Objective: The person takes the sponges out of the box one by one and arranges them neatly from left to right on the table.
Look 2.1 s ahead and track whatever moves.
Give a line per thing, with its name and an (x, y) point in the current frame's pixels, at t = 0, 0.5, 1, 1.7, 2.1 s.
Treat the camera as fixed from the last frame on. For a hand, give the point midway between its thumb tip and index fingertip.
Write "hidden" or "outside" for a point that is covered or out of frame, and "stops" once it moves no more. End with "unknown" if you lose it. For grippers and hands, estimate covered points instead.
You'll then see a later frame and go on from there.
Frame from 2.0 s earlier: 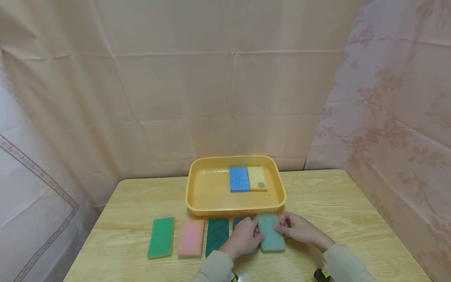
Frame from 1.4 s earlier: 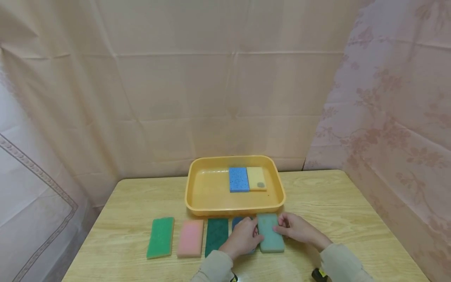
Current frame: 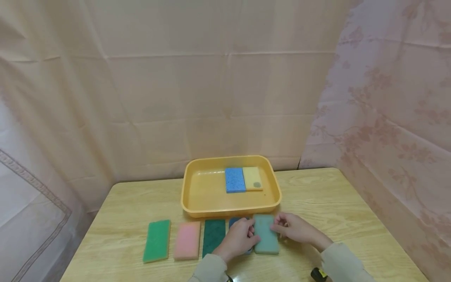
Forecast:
left hand: (258, 228) (260, 228) (257, 218) (247, 198) (246, 183)
right hand: (273, 226) (268, 212) (261, 189) (252, 174) (253, 170)

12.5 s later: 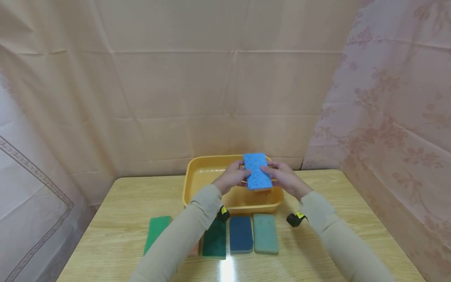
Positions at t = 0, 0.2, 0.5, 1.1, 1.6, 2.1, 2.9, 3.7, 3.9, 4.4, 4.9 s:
bright blue speckled sponge: (257, 172) (260, 171) (263, 173) (269, 177) (275, 180) (280, 185) (284, 188) (290, 194) (292, 195) (294, 198) (296, 203)
left hand: (251, 167) (253, 167) (257, 168) (263, 172) (268, 176) (272, 179) (276, 183) (281, 188) (282, 190) (285, 192) (287, 197)
right hand: (263, 165) (266, 165) (270, 166) (276, 169) (282, 173) (286, 177) (291, 180) (296, 187) (297, 188) (297, 191) (299, 195)

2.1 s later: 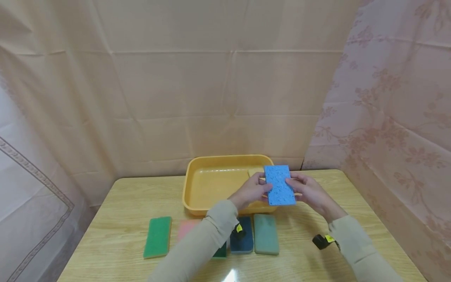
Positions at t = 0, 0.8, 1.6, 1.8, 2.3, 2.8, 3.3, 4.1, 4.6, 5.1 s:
bright blue speckled sponge: (280, 185) (285, 188) (290, 194) (292, 196) (295, 199) (296, 203) (300, 211) (303, 218) (301, 220) (301, 224)
left hand: (272, 180) (277, 183) (282, 189) (282, 190) (285, 193) (287, 197) (291, 203) (294, 210) (292, 213) (291, 215)
right hand: (286, 177) (291, 181) (296, 187) (297, 188) (297, 191) (299, 195) (305, 198) (307, 203) (307, 206) (304, 207)

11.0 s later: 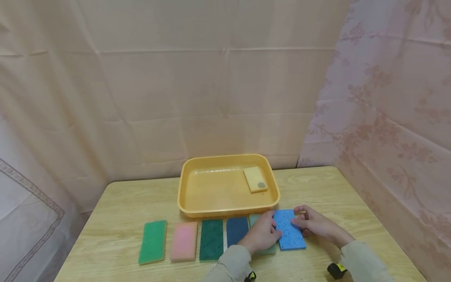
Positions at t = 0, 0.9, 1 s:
left hand: (279, 221) (289, 225) (290, 221)
right hand: (294, 215) (285, 191) (282, 187)

